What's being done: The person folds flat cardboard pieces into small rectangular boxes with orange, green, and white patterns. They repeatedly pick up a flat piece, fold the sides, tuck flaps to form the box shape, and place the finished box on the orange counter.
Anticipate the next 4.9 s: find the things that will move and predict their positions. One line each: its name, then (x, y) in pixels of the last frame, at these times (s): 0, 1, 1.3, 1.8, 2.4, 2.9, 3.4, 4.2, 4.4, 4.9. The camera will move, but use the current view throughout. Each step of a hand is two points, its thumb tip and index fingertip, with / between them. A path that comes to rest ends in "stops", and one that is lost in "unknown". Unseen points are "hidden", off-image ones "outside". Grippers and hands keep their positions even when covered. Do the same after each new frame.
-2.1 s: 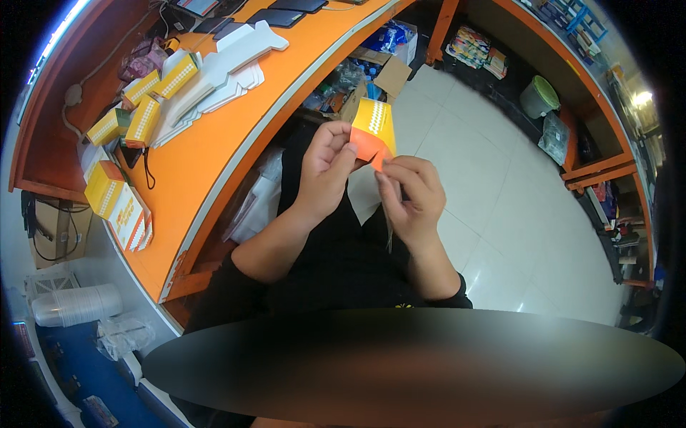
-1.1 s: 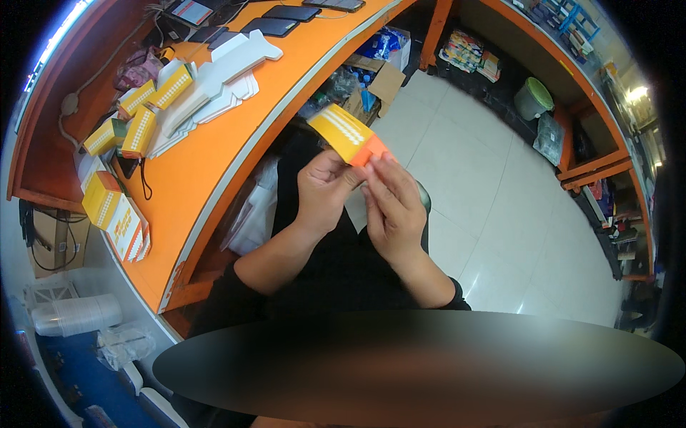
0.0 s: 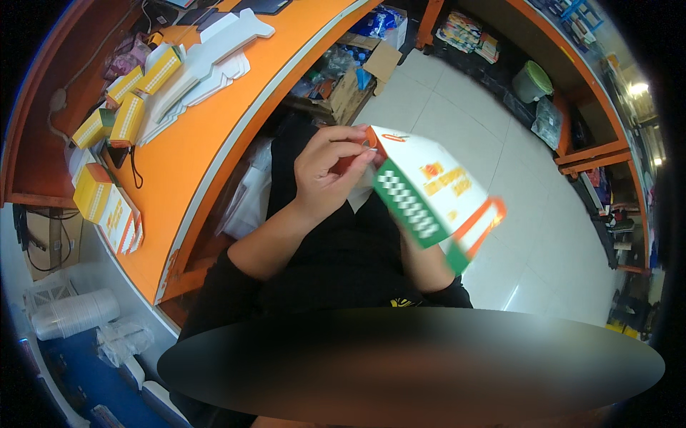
yellow, orange, green and white cardboard box: (418, 187) (408, 143) (359, 132) (347, 122) (313, 157) (317, 149) (327, 146) (380, 134) (379, 167) (366, 165)
left hand: (368, 156)/(363, 150) (370, 157)/(364, 116) (317, 148)/(340, 132) (347, 148)/(379, 178) (336, 160)/(336, 144) (322, 146)/(326, 134) (342, 151)/(345, 138) (346, 137)/(367, 133) (377, 162)/(384, 155) (385, 166)/(386, 155)
right hand: (386, 152)/(397, 138) (368, 172)/(364, 163) (413, 134)/(420, 132) (411, 155)/(418, 150) (367, 173)/(376, 163) (353, 167)/(364, 163) (371, 166)/(375, 155) (385, 178)/(391, 164) (395, 175)/(404, 163) (386, 177)/(394, 164)

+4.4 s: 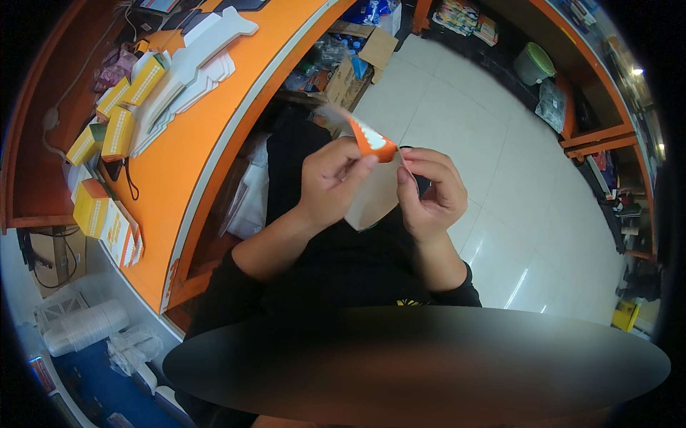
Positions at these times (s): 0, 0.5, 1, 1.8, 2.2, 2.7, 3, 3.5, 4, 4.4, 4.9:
yellow, orange, green and white cardboard box: (373, 166) (360, 165) (336, 136) (364, 163) (371, 177) (374, 176) (377, 180) (377, 169) (346, 178) (348, 208) (369, 118)
left hand: (371, 161)/(379, 152) (380, 164)/(381, 152) (396, 193)/(394, 161) (341, 140)/(329, 136) (360, 155)/(356, 150) (360, 160)/(358, 153) (354, 163)/(354, 157) (359, 169)/(347, 135) (330, 140)/(321, 119) (320, 153)/(335, 157) (372, 202)/(324, 105)
right hand: (391, 173)/(400, 161) (382, 177)/(389, 162) (381, 171)/(393, 130) (404, 133)/(416, 125) (383, 145)/(381, 138) (367, 160)/(367, 154) (363, 162)/(365, 162) (365, 164)/(369, 156) (389, 183)/(380, 161) (372, 173)/(375, 195) (412, 133)/(433, 106)

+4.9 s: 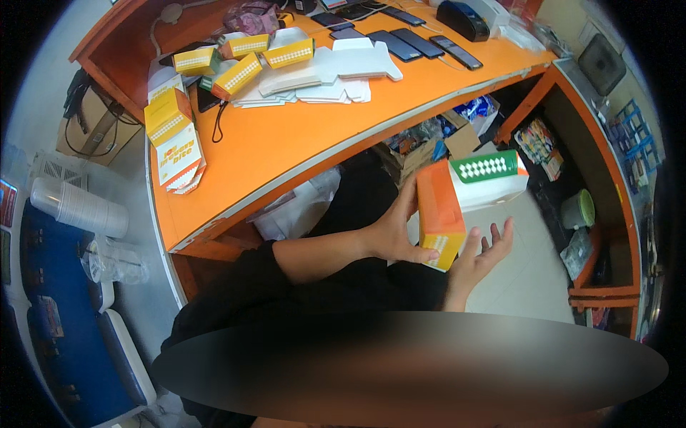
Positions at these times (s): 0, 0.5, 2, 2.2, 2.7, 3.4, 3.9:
yellow, orange, green and white cardboard box: (459, 203) (434, 235) (244, 25) stops
yellow, orange, green and white cardboard box: (327, 67) (327, 67) (321, 60) (310, 53) (318, 64) (313, 74) (332, 70)
yellow, orange, green and white cardboard box: (289, 51) (289, 51) (289, 51) (285, 41) (290, 39) (282, 49) (330, 28)
left hand: (431, 266)/(431, 175) (435, 248)/(455, 197) (273, 66)/(279, 61) (268, 59)/(270, 55) (291, 57)/(284, 55) (280, 77)/(280, 65) (305, 62)/(305, 68)
right hand: (477, 229)/(500, 217) (461, 232)/(460, 219) (456, 231)/(454, 216) stops

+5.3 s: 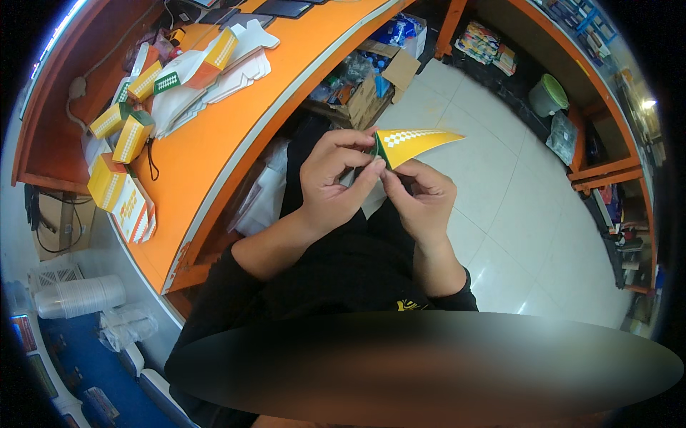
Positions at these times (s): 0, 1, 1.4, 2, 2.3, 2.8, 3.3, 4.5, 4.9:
yellow, orange, green and white cardboard box: (397, 155) (386, 168) (375, 163) (359, 137) (368, 132) (377, 111) (378, 102) (429, 171) (396, 130)
left hand: (375, 166)/(370, 164) (373, 184)/(372, 125) (340, 166)/(351, 125) (351, 141)/(349, 128) (376, 164)/(379, 157) (371, 165)/(374, 138) (313, 128)/(325, 120) (371, 173)/(372, 168) (357, 156)/(357, 133)
right hand: (385, 174)/(387, 165) (381, 192)/(368, 168) (405, 156)/(412, 144) (380, 171)/(385, 163) (390, 162)/(395, 154) (378, 169)/(375, 157) (373, 182)/(369, 153) (388, 164)/(395, 149) (387, 155)/(386, 149)

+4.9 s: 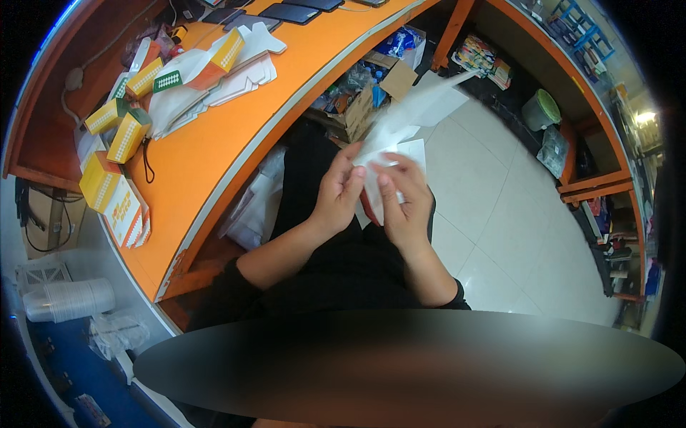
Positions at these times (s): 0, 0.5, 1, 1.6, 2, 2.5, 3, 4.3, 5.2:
yellow, orange, green and white cardboard box: (402, 144) (362, 172) (331, 197) (319, 187) (319, 156) (338, 158) (349, 158) (337, 182) (384, 182)
left hand: (362, 169)/(361, 146) (376, 187)/(374, 178) (353, 190)/(349, 164) (361, 173)/(365, 154) (349, 157)/(361, 146) (393, 194)/(385, 182) (390, 213)/(387, 199) (370, 180)/(372, 170) (371, 178)/(371, 173)
right hand: (393, 170)/(391, 163) (412, 170)/(414, 162) (386, 186)/(391, 179) (383, 189)/(379, 178) (512, 401)/(558, 406) (512, 403)/(566, 413) (376, 184)/(397, 156) (378, 184)/(387, 167) (405, 160)/(398, 157)

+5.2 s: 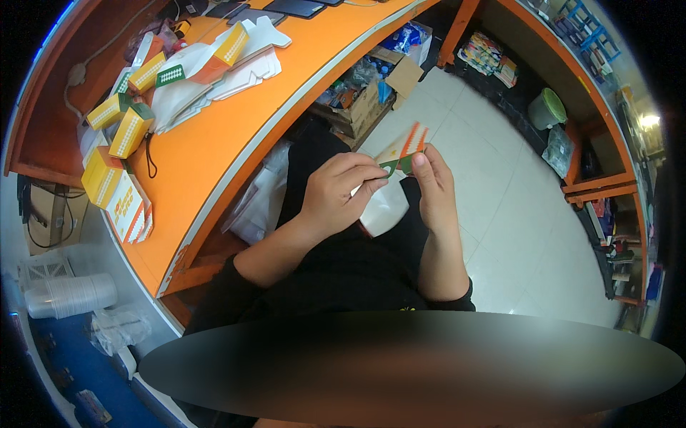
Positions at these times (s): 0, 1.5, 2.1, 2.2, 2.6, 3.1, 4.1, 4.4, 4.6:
yellow, orange, green and white cardboard box: (391, 180) (359, 226) (391, 158) (395, 164) (290, 48) (131, 78) stops
yellow, orange, green and white cardboard box: (215, 56) (215, 56) (215, 56) (215, 56) (215, 56) (219, 52) (129, 46) stops
flat white cardboard box blank: (224, 68) (224, 68) (224, 68) (224, 68) (224, 68) (224, 68) (225, 58) stops
left hand: (376, 174)/(377, 169) (371, 179)/(368, 175) (380, 229)/(373, 133) (385, 231)/(390, 143) (322, 107)/(265, 37) (247, 59)/(224, 27) (228, 68)/(224, 52) (247, 60)/(246, 54) (235, 54)/(234, 54)
right hand: (412, 156)/(404, 154) (402, 179)/(397, 190) (422, 155)/(439, 131) (409, 157)/(416, 135) (413, 145)/(432, 96) (393, 404)/outside (362, 294)/(347, 312) (376, 258)/(372, 273) (375, 255)/(372, 263)

